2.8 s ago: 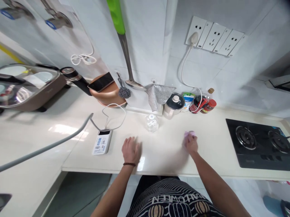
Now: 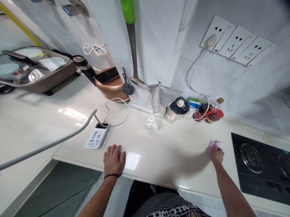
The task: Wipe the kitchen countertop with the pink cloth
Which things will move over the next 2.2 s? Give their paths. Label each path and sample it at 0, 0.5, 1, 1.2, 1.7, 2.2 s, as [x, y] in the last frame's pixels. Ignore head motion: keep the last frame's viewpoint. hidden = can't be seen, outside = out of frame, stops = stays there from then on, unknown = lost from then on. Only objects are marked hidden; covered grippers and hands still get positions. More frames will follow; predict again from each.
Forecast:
pink cloth: [184, 137] [170, 146] [214, 147] [197, 133] [170, 130] [196, 145]

